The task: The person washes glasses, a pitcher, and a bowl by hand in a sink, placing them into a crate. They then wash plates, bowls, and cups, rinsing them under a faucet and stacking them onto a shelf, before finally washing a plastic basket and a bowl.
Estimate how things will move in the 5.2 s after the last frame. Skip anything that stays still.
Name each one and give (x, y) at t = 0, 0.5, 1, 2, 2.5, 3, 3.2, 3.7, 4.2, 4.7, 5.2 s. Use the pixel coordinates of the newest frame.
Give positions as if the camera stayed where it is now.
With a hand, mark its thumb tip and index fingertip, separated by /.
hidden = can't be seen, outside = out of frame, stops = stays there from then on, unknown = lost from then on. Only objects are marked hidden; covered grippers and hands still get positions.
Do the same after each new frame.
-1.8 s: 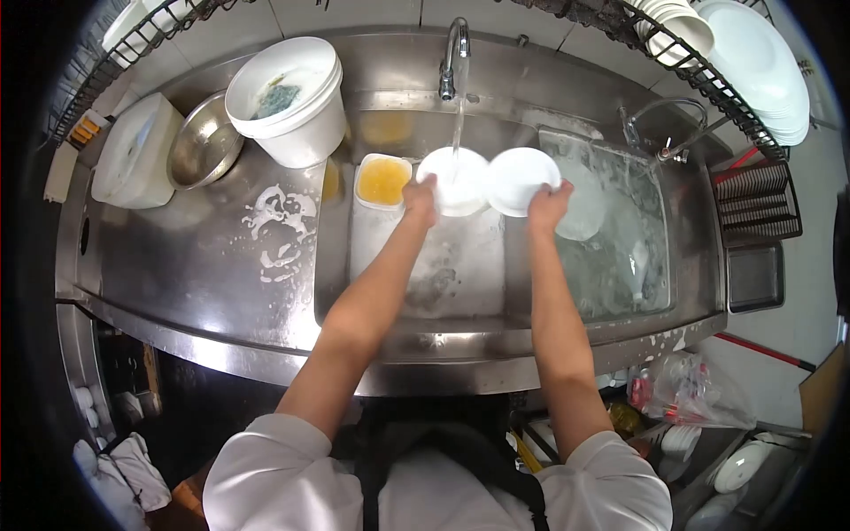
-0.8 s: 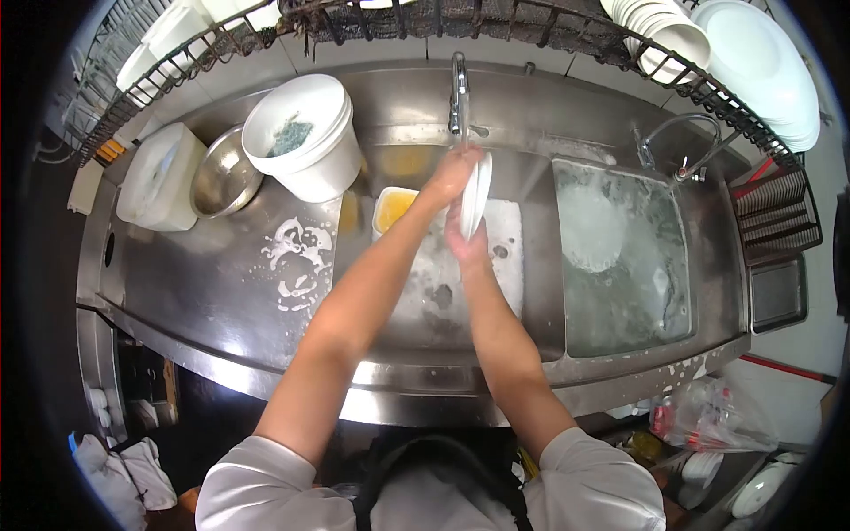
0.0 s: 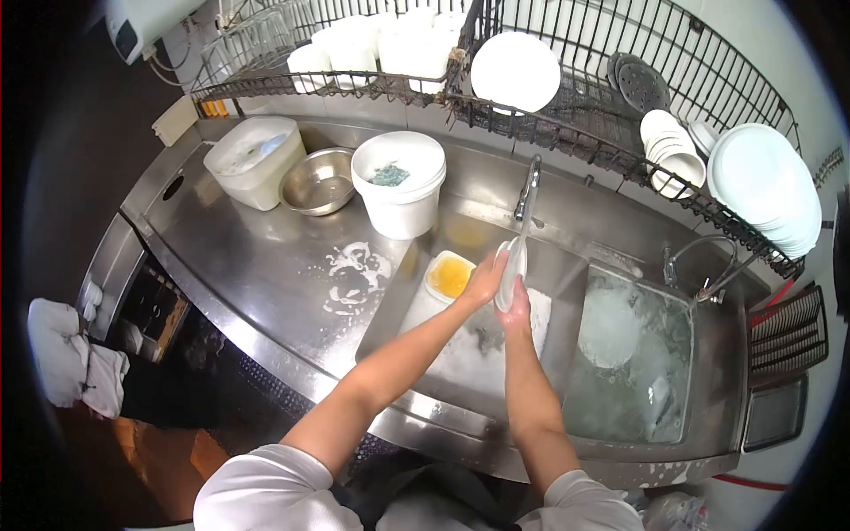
stack of small white plates: (511, 273) (511, 314) (643, 227) (452, 32) (454, 41) (485, 53) (483, 49) (468, 34) (483, 40) stops
shallow white bowl: (515, 73) (515, 73) (515, 73) (515, 73) (515, 73) (536, 86) (545, 86) (553, 87) stops
left hand: (505, 258)/(497, 250) (494, 311)/(501, 304) (495, 75)/(492, 67) (513, 137)/(523, 105) (413, 269)/(424, 254) (511, 38)/(478, 34) (495, 23)/(460, 28) (481, 27)/(439, 11) (336, 353)/(331, 343) (326, 358)/(319, 345) (269, 207)/(270, 205)
right hand: (518, 274)/(508, 268) (524, 312)/(526, 306) (656, 226)/(658, 216) (457, 38)/(480, 40) (478, 15)/outside (575, 88)/(577, 73) (587, 91)/(586, 75) (569, 65)/(603, 59) (523, 236)/(525, 233) (515, 218)/(525, 203) (418, 279)/(421, 265)

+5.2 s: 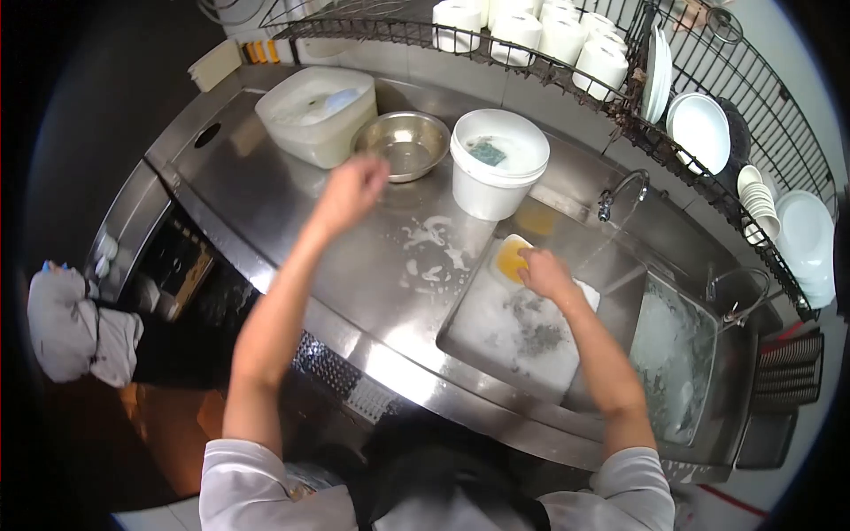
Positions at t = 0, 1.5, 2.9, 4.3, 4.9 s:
left hand: (385, 173)/(383, 170) outside outside (345, 248)/(337, 227) (345, 249)/(336, 228)
right hand: (523, 269)/(524, 255) outside outside (293, 239)/(294, 241) (288, 227)/(278, 243)

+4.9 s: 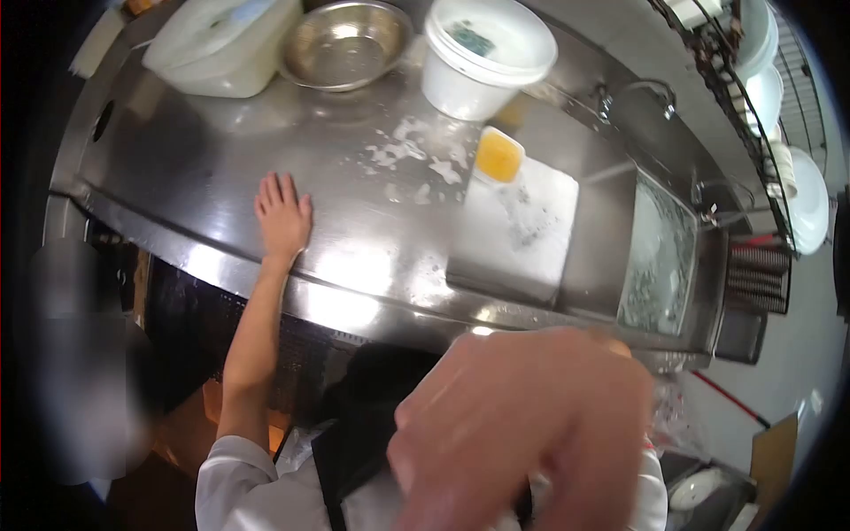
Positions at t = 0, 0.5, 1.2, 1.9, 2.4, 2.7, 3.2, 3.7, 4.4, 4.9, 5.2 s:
stack of small white sauce dishes: hidden hidden hidden hidden hidden (497, 45) (596, 107) (546, 217) stops
left hand: (305, 197)/(285, 174) (361, 215)/(342, 185) (483, 70)/(473, 50) (474, 78)/(463, 73) (502, 74)/(486, 68) (513, 47)/(495, 29) (604, 58)/(577, 57) (477, 78)/(465, 70) (479, 78)/(466, 74) (477, 77)/(463, 73) (505, 71)/(492, 69)
right hand: outside (506, 240)/(501, 240) (603, 130)/(614, 128) (561, 185)/(556, 186) (596, 251)/(594, 247) (590, 233)/(590, 229) (609, 105)/(595, 92) (551, 212)/(546, 210) (545, 216)/(541, 214) stops

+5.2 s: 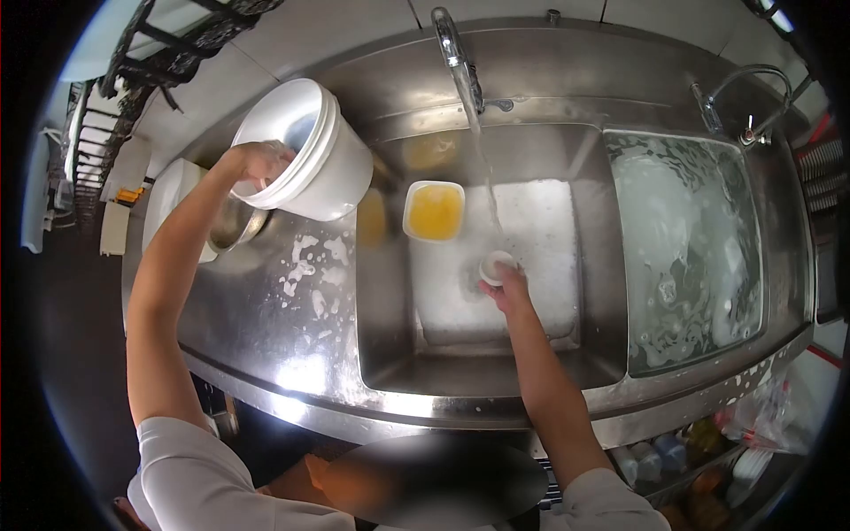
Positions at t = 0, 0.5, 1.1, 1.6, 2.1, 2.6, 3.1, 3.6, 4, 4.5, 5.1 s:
stack of small white sauce dishes: (498, 268) (471, 249) (491, 244) (487, 241) (494, 246) (500, 243) (498, 243) (503, 249) (502, 252) (498, 236) (483, 239)
small white sauce dish: (272, 162) (452, 214) hidden hidden hidden hidden hidden hidden hidden hidden hidden
left hand: (292, 174)/(296, 171) (442, 206)/(452, 193) (484, 225)/(500, 225) (487, 234)/(483, 220) (505, 243)/(494, 226) (506, 223)/(487, 220) (491, 211)/(479, 221) (507, 226)/(488, 222) (511, 248)/(485, 224) (490, 216)/(501, 218) (475, 216)/(502, 215)
right hand: (495, 262)/(499, 256) (478, 241)/(470, 234) (503, 215)/(499, 219) (501, 215)/(490, 219) (499, 226)/(494, 226) (515, 219)/(496, 225) (512, 230)/(491, 232) (515, 227)/(506, 225) (510, 227)/(504, 231) (492, 225)/(498, 218) (503, 179)/(511, 193)

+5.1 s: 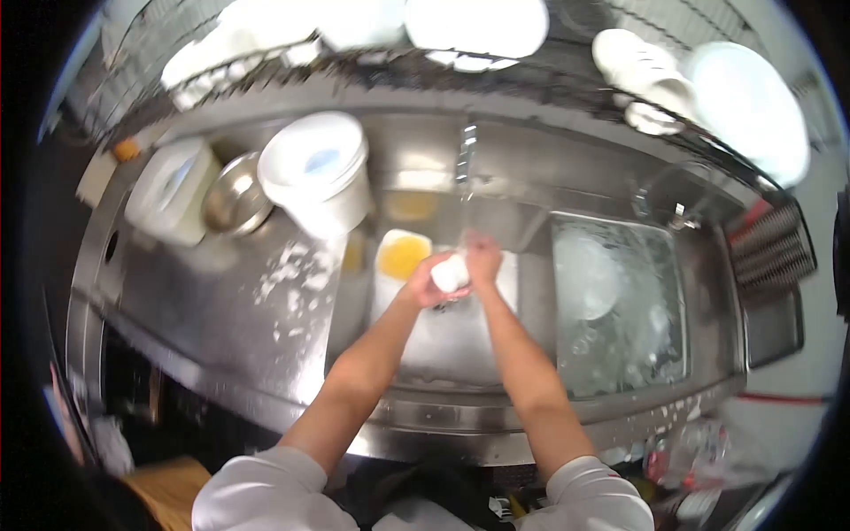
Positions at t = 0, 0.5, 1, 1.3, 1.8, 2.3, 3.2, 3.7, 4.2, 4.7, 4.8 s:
stack of small white sauce dishes: (450, 273) (501, 287) (783, 120) hidden hidden hidden hidden hidden hidden hidden hidden
left hand: (448, 254)/(467, 258) (502, 269)/(520, 272) (728, 56)/(707, 15) (656, 61)/(626, 40) (663, 51)/(644, 17) (610, 10)/outside (589, 353)/(593, 348) (591, 329)/(585, 316) (553, 293)/(538, 288) stops
right hand: (473, 232)/(475, 245) (497, 303)/(520, 264) (777, 135)/(801, 114) (651, 46)/(671, 35) (694, 42)/(700, 33) (682, 428)/(681, 424) (622, 505)/(618, 504) (625, 510)/(622, 509) (637, 518)/(635, 516) (623, 528)/(620, 528) (627, 525)/(625, 525)

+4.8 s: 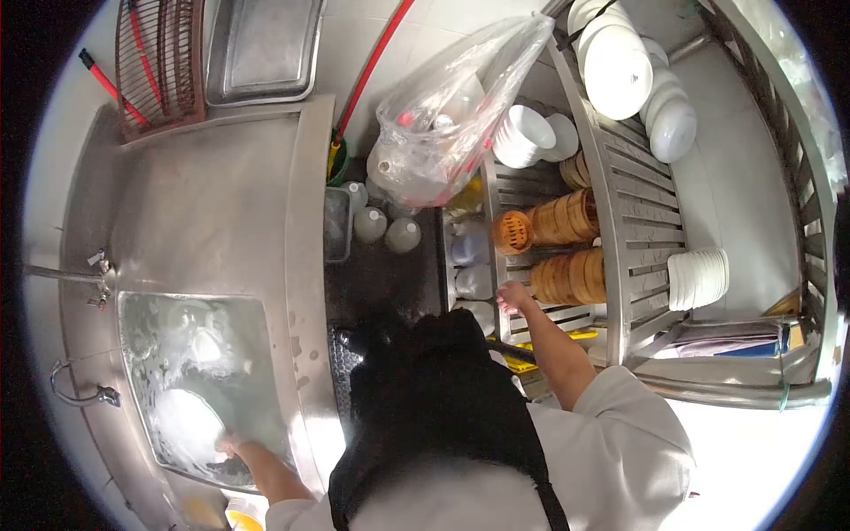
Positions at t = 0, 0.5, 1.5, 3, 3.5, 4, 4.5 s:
left hand: (214, 432)/(216, 435) (243, 422)/(238, 417) (296, 418)/(279, 423) outside outside outside outside
right hand: (496, 293)/(495, 296) (448, 216)/(445, 212) (237, 329)/(227, 312) outside outside outside outside

